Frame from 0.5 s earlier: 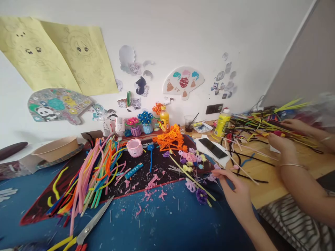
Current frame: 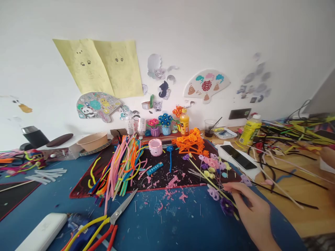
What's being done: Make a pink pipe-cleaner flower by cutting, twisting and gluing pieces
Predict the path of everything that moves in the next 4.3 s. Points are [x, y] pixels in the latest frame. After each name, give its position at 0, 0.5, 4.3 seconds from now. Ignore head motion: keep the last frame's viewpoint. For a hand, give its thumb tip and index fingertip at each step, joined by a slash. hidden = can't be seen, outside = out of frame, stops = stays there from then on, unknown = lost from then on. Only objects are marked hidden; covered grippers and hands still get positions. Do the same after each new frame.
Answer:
right hand: [233, 190]/[226, 189] [225, 193]/[218, 193] unknown

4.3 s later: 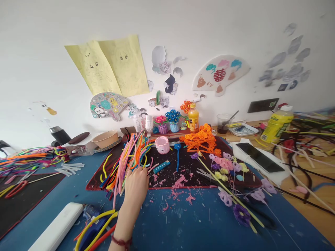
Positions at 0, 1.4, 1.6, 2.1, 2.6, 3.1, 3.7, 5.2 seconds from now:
blue pipe-cleaner flower with stem: [178, 153] [178, 153] [178, 153] [175, 147] [176, 149] [180, 150] stops
clump of pink pipe-cleaner fuzz: [179, 183] [179, 183] [179, 183] [179, 183] [179, 183] [173, 190] [177, 198] [178, 199]
left hand: [146, 175]/[147, 176] [157, 158]/[158, 158] [152, 164]/[155, 164] [151, 172]/[151, 177] [128, 164]/[131, 162] [153, 202]/[167, 183] [158, 194]/[172, 177] [168, 170]/[170, 169]

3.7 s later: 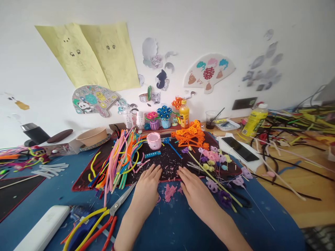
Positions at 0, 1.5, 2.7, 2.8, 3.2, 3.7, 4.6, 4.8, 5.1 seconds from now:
left hand: [151, 189]/[164, 171] [160, 165]/[162, 164] [173, 185]/[173, 190] [170, 186]/[174, 187] [168, 191]/[168, 195] [172, 188]/[171, 192] [164, 187]/[165, 193] [166, 189]/[166, 194] [163, 187]/[166, 188]
right hand: [182, 183]/[175, 172] [179, 189]/[168, 183] [201, 208]/[192, 200] [195, 208]/[187, 202] [184, 194]/[176, 190] [173, 185]/[172, 190] [175, 183]/[175, 186] [169, 188]/[169, 192] [176, 186]/[176, 193]

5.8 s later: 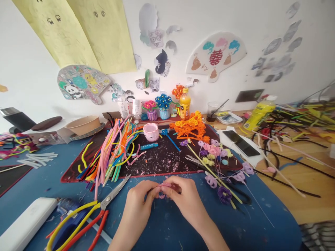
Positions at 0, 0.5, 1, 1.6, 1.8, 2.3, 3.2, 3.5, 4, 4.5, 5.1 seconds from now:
clump of pink pipe-cleaner fuzz: [163, 185] [169, 182] [159, 186] [158, 185] [153, 186] [154, 189] [162, 187] [158, 189] [158, 186] [162, 180] [158, 183]
left hand: [160, 186]/[161, 195] [166, 185]/[166, 186] [157, 186]/[156, 196] [152, 187]/[149, 201] [148, 188]/[144, 200] [149, 191]/[146, 204] [158, 187]/[157, 186] [157, 188]/[158, 191] [155, 185]/[155, 190] [157, 187]/[159, 179] [150, 180]/[152, 191]
right hand: [162, 186]/[162, 190] [169, 183]/[171, 192] [160, 182]/[159, 190] [158, 187]/[159, 193] [168, 178]/[165, 189] [160, 183]/[161, 196] [165, 185]/[164, 195] [157, 188]/[156, 184] [160, 183]/[161, 191] [167, 178]/[165, 185] [165, 179]/[167, 190]

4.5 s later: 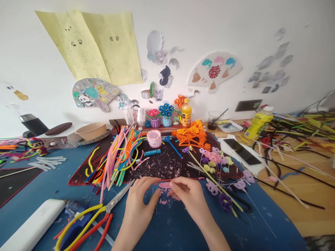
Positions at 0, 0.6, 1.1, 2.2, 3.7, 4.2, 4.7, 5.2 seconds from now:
clump of pink pipe-cleaner fuzz: [165, 185] [161, 187] [163, 187] [172, 192] [169, 186] [169, 187] [166, 189] [167, 190]
left hand: [161, 191]/[161, 184] [154, 184]/[155, 195] [157, 186]/[156, 199] [152, 182]/[155, 183] [167, 188]/[166, 192] [162, 190]/[163, 192] [162, 190]/[161, 197] [164, 191]/[164, 199]
right hand: [170, 182]/[168, 189] [168, 183]/[170, 195] [169, 180]/[166, 193] [181, 180]/[176, 176] [173, 182]/[171, 187] [173, 185]/[172, 188] [167, 191]/[167, 195] [167, 188]/[166, 194]

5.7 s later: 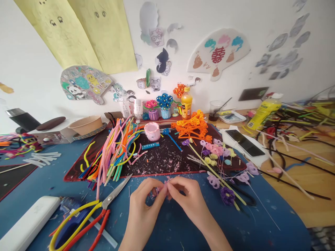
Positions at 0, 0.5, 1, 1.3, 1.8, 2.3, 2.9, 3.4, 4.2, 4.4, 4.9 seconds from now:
left hand: [166, 188]/[165, 195] [154, 183]/[153, 189] [160, 186]/[159, 191] [160, 183]/[159, 190] [166, 186]/[164, 192] [157, 181]/[158, 177] [164, 182]/[164, 187] [163, 182]/[163, 198] [160, 183]/[160, 191] [164, 188]/[162, 195] [162, 187]/[161, 193]
right hand: [167, 184]/[164, 195] [171, 181]/[171, 195] [171, 179]/[174, 197] [164, 187]/[163, 189] [163, 188]/[167, 201] [168, 181]/[169, 194] [170, 179]/[167, 186] [167, 182]/[167, 188] [173, 176]/[173, 198] [166, 184]/[166, 193] [170, 180]/[168, 185]

